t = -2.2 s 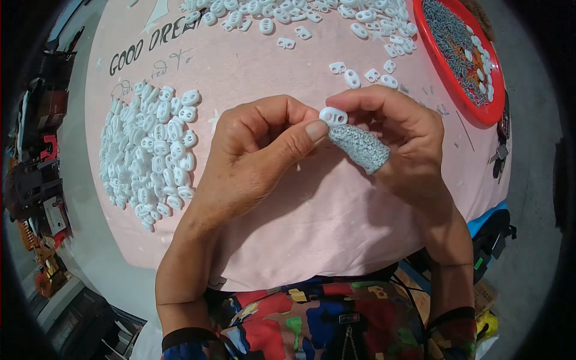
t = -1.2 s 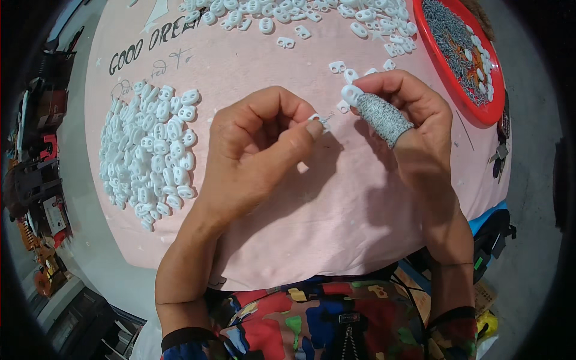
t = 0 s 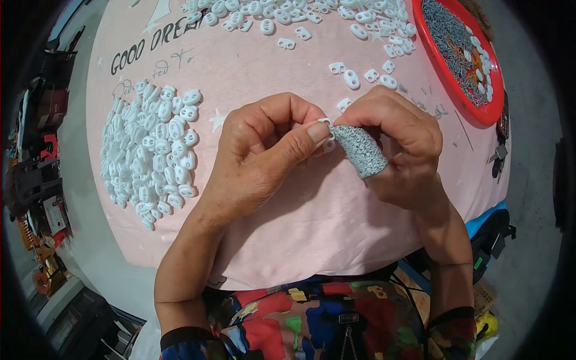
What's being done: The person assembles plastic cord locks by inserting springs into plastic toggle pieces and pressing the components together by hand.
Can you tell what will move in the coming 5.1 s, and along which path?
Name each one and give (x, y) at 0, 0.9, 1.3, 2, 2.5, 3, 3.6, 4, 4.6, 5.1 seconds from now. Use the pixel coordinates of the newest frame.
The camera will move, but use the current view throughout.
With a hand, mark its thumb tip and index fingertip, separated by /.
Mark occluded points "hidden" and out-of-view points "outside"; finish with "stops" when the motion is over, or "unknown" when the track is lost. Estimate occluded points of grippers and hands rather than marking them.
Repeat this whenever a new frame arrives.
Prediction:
white oval cord lock housing: (328, 145) (328, 145) (336, 115) (340, 105) (341, 109) (341, 106) (335, 113) (343, 105) (334, 115) (337, 114)
white two-hole cord lock plunger: (325, 126) (309, 109) (302, 102) (317, 112) (317, 113) (317, 112) (319, 116) (319, 114) (320, 118) (324, 116)
small metal spring: (332, 127) (319, 109) (314, 101) (327, 114) (327, 115) (328, 113) (330, 116) (330, 115) hidden hidden
left hand: (324, 128)/(324, 133) (306, 107)/(306, 119) (301, 105)/(302, 112) (313, 111)/(312, 117) (316, 117)/(312, 121) (313, 116)/(312, 122) (313, 116)/(317, 120) (316, 117)/(314, 118) (318, 121)/(314, 127) (322, 121)/(321, 125)
right hand: (346, 133)/(347, 124) (341, 139)/(338, 128) (345, 123)/(339, 116) (360, 110)/(343, 100) (361, 116)/(342, 108) (363, 109)/(342, 101) (344, 125)/(335, 110) (362, 108)/(343, 103) (348, 116)/(338, 113) (343, 120)/(336, 110)

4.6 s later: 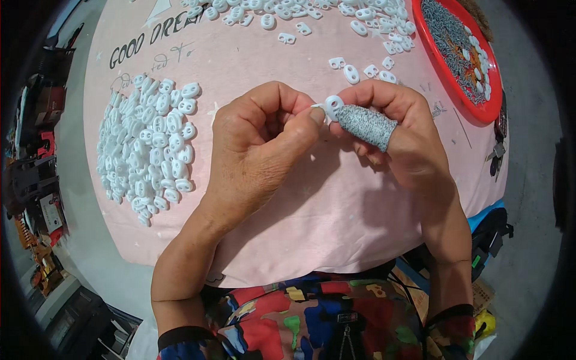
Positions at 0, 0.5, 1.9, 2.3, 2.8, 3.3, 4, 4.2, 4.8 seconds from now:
white oval cord lock housing: (334, 107) (337, 106) (340, 111) (348, 127) (398, 222) (396, 238) (365, 239) (357, 240) (336, 240)
white two-hole cord lock plunger: (320, 111) (324, 108) (332, 124) (344, 145) (379, 252) (339, 320) (304, 330) (309, 310) (318, 267)
left hand: (318, 113)/(313, 119) (322, 113)/(321, 117) (322, 109)/(325, 122) (327, 127)/(331, 137) (378, 266)/(369, 251) (326, 327)/(324, 311) (295, 331)/(308, 330) (300, 306)/(312, 313) (310, 275)/(317, 263)
right hand: (348, 109)/(337, 106) (343, 113)/(336, 103) (338, 131)/(337, 96) (345, 156)/(336, 103) (393, 247)/(392, 214) (402, 258)/(401, 233) (332, 308)/(325, 305) (328, 302)/(323, 298) (348, 259)/(341, 255)

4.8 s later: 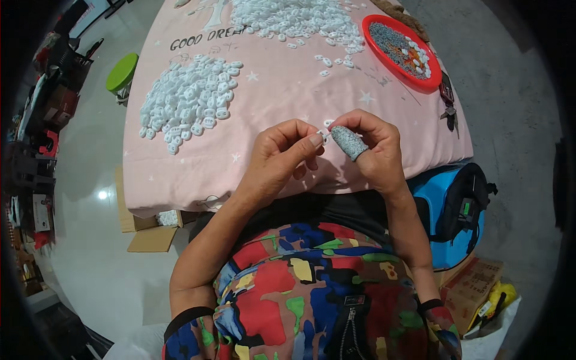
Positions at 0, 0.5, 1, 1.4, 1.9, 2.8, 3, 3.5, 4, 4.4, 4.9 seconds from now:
white oval cord lock housing: (328, 123) (328, 123) (330, 125) (336, 125) (340, 146) (332, 151) (335, 153) (333, 153) (330, 153) (331, 153) (323, 141)
white two-hole cord lock plunger: (321, 136) (321, 152) (304, 147) (310, 146) (321, 151) (314, 147) (317, 150) (317, 153) (319, 153) (322, 158) (320, 148)
small metal spring: (328, 135) hidden hidden hidden hidden (322, 152) (325, 154) (324, 156) hidden hidden hidden
left hand: (317, 136)/(320, 141) (318, 151)/(319, 157) (301, 144)/(302, 153) (307, 143)/(308, 149) (323, 153)/(323, 158) (316, 148)/(317, 152) (318, 152)/(318, 155) (318, 157)/(318, 160) (320, 156)/(321, 161) (317, 155)/(319, 163) (308, 142)/(315, 150)
right hand: (342, 138)/(335, 130) (331, 156)/(333, 150) (343, 125)/(336, 114) (342, 133)/(339, 124) (351, 148)/(338, 142) (335, 162)/(330, 140) (341, 163)/(331, 140) (343, 164)/(330, 143) (339, 165)/(325, 146) (340, 167)/(326, 145) (329, 159)/(319, 129)

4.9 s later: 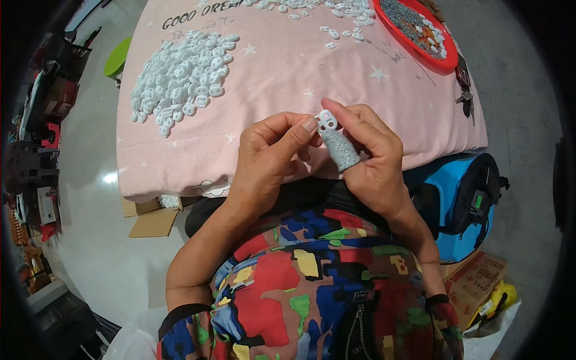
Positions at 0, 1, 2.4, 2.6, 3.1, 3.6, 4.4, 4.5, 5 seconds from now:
white oval cord lock housing: (328, 119) (334, 130) (336, 137) (331, 133) (326, 135) hidden hidden hidden hidden
white two-hole cord lock plunger: (324, 128) (330, 140) (336, 145) (330, 143) hidden hidden hidden hidden hidden
pile of assembled white cord locks: (181, 79) (181, 79) (181, 79) (181, 79) (181, 79) (181, 79) (181, 79) (181, 79) (163, 71)
left hand: (310, 120)/(319, 130) (320, 125)/(324, 133) (327, 134)/(327, 144) (320, 130)/(320, 140) (318, 132)/(316, 144) (319, 136)/(318, 146) (188, 73)/(187, 61) (191, 71)/(190, 56) (220, 60)/(211, 36)
right hand: (334, 140)/(324, 105) (330, 142)/(327, 105) (339, 146)/(330, 118) (338, 144)/(328, 112) (335, 144)/(336, 131) (339, 150)/(344, 142) (375, 103)/(374, 98) stops

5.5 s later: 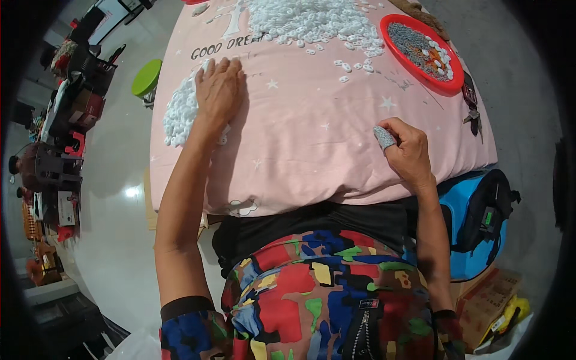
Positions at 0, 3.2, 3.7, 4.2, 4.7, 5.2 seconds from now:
pile of assembled white cord locks: (187, 106) (204, 105) stops
white two-hole cord lock plunger: (344, 79) (344, 79) (344, 79) (344, 79) (344, 79) (343, 103)
right hand: (384, 131)/(385, 126) (395, 97)/(383, 83) (398, 102)/(391, 90) (402, 101)/(401, 91) (402, 105)/(398, 94) (397, 102)/(391, 90)

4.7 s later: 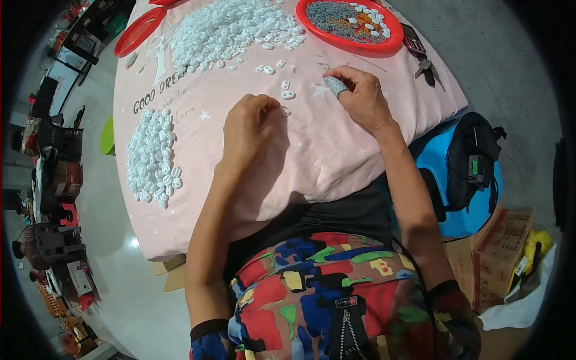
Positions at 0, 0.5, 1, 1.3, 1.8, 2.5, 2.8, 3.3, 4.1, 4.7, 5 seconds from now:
white two-hole cord lock plunger: (285, 112) (271, 110) (265, 111) (269, 113) (268, 122) (285, 135) (287, 141) (277, 136) (303, 189) (290, 159) (289, 163)
small metal spring: hidden hidden hidden hidden hidden (297, 135) (296, 142) hidden hidden (308, 149) (293, 162)
left hand: (279, 114)/(277, 110) (274, 114)/(274, 115) (264, 114)/(265, 111) (268, 115)/(269, 110) (267, 121)/(269, 120) (280, 135)/(284, 129) (282, 141)/(286, 137) (274, 138)/(280, 135) (298, 189)/(298, 190) (287, 159)/(290, 158) (282, 163)/(289, 160)
right hand: (338, 86)/(330, 76) (329, 85)/(319, 75) (338, 77)/(327, 69) (338, 86)/(329, 78) (339, 83)/(326, 75) (317, 137)/(306, 132) (312, 143)/(305, 140) (311, 141)/(307, 135) (359, 142)/(357, 131) (319, 150)/(314, 141) (302, 165)/(296, 153)

